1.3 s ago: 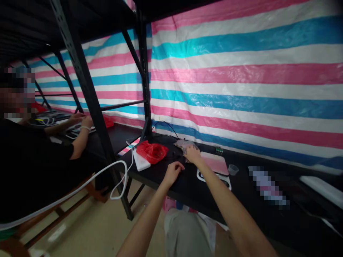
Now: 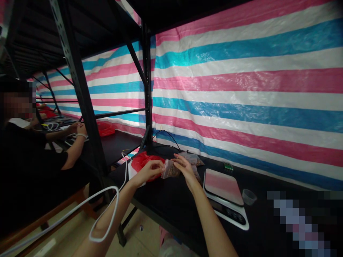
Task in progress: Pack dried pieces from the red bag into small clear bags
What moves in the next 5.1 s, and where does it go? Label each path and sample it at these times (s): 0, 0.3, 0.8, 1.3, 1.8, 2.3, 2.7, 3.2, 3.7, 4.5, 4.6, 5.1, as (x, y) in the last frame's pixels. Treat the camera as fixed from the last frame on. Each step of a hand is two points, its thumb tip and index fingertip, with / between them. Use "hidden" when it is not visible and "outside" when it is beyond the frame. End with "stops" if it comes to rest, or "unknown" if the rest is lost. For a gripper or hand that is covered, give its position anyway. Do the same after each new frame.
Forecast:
red plastic bag: (144, 162) (144, 162) (144, 162) (144, 162) (144, 162) (144, 162) (144, 162) (149, 169) (143, 177) (166, 190) (165, 186) (167, 183)
small clear zip bag: (170, 169) (172, 168) (178, 167) (180, 165) (180, 166) (179, 166) (182, 163) (177, 174) (184, 179) (199, 188) (200, 186) (205, 187)
left hand: (166, 168)/(164, 171) (174, 164)/(172, 166) (179, 165)/(180, 167) (183, 161)/(182, 165) (180, 162)/(178, 165) (179, 161)/(176, 162) (180, 163)/(179, 161) (151, 162)/(151, 157) (143, 167)/(142, 166) (166, 183)/(169, 180) (159, 203)/(166, 194) (162, 186)/(163, 183)
right hand: (174, 163)/(174, 155) (173, 163)/(171, 161) (179, 161)/(177, 162) (182, 159)/(180, 158) (180, 161)/(178, 160) (180, 160)/(180, 163) (186, 160)/(186, 158) (184, 161)/(178, 161) (159, 172)/(162, 167) (186, 171)/(190, 179) (188, 173)/(192, 180) (193, 173)/(196, 179)

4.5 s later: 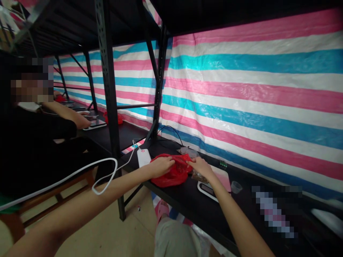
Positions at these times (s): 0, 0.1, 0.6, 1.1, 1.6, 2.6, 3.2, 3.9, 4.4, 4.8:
red plastic bag: (171, 172) (170, 169) (171, 168) (175, 165) (174, 168) stops
small clear zip bag: (197, 175) (198, 173) (202, 174) (205, 171) (178, 149) (175, 157) (175, 157) (176, 152) (179, 151) (201, 163)
left hand: (171, 168)/(173, 166) (163, 182)/(169, 177) (166, 171)/(167, 168) (165, 175)/(170, 168) (179, 159)/(181, 146) (171, 153)/(171, 154) (169, 150)/(172, 151) (172, 155)/(170, 155) (174, 156)/(172, 157) (193, 158)/(194, 160)
right hand: (188, 161)/(190, 168) (189, 162)/(192, 168) (193, 163)/(195, 168) (193, 160)/(198, 162) (179, 136)/(178, 137) (181, 151)/(180, 152) (182, 150)/(181, 151) (186, 148)/(185, 145) (185, 157)/(184, 157) (211, 164)/(209, 166)

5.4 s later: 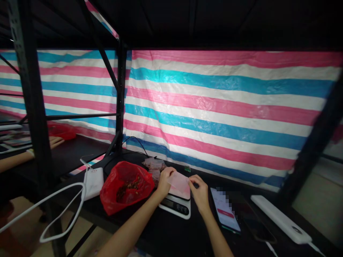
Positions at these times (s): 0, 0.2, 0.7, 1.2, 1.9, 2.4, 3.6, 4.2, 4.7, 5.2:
small clear zip bag: (180, 182) (180, 184) (182, 187) (182, 187) (186, 186) hidden (203, 181) stops
small clear zip bag: (155, 173) (155, 173) (155, 173) (155, 173) (155, 173) hidden (162, 160) (169, 166) (173, 176) (174, 176)
left hand: (174, 172)/(177, 174) (174, 173)/(176, 175) (176, 177)/(179, 178) (177, 179)/(180, 180) (176, 179)/(179, 181) (161, 164)/(162, 166) (158, 163)/(156, 164) (171, 168)/(169, 167) (173, 172)/(172, 174) (176, 173)/(175, 177)

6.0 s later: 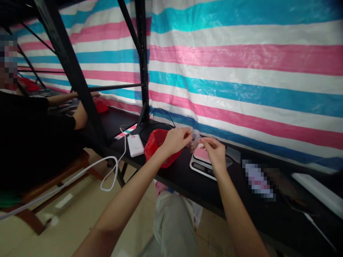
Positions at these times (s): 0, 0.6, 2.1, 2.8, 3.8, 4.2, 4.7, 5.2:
small clear zip bag: (194, 140) (172, 136) (155, 143) (157, 143) (158, 138) (157, 140) (179, 123) (225, 130)
left hand: (192, 135)/(190, 138) (163, 129)/(163, 136) (151, 139)/(151, 140) (151, 137)/(150, 139) (153, 131)/(152, 133) (160, 133)/(161, 132) (173, 128)/(169, 111) (215, 137)/(214, 138)
right hand: (203, 138)/(201, 138) (178, 137)/(175, 140) (158, 138)/(156, 137) (164, 137)/(164, 137) (164, 140)/(165, 142) (163, 141)/(163, 144) (180, 135)/(179, 136) (225, 142)/(223, 142)

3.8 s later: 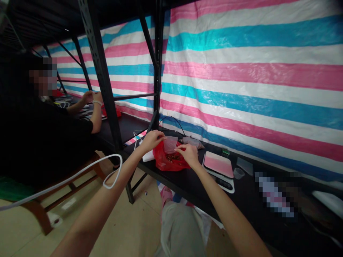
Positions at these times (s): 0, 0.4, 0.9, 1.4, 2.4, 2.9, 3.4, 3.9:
small clear zip bag: (170, 144) (170, 146) (191, 131) (237, 140) (234, 162) (235, 162) (239, 164) (236, 150)
left hand: (167, 138)/(165, 140) (173, 140)/(174, 139) (187, 136)/(183, 120) (226, 146)/(226, 148) (234, 159)/(234, 160) (233, 158)/(232, 159) (235, 160)/(234, 162) (232, 154)/(229, 153)
right hand: (175, 147)/(176, 149) (175, 148)/(174, 150) (191, 143)/(190, 144) (237, 152)/(234, 152) (241, 156)/(239, 154) (246, 156)/(243, 154) (247, 156)/(246, 157) (235, 159)/(234, 160)

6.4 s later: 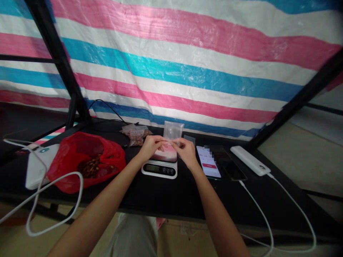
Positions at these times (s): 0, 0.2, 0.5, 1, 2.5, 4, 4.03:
small clear zip bag: (173, 131) (173, 134) (172, 133) (172, 132) (191, 141) (186, 141) (186, 141)
left hand: (167, 142)/(167, 142) (168, 142)/(168, 143) (167, 142)/(167, 145) (168, 143)/(168, 146) (133, 134)/(136, 125) (137, 136)/(138, 135) (138, 135)/(137, 134)
right hand: (172, 143)/(171, 143) (172, 144)/(171, 143) (171, 144)/(171, 144) (170, 144)/(171, 144) (194, 140)/(199, 138) (195, 144)/(193, 143) (195, 145)/(193, 143)

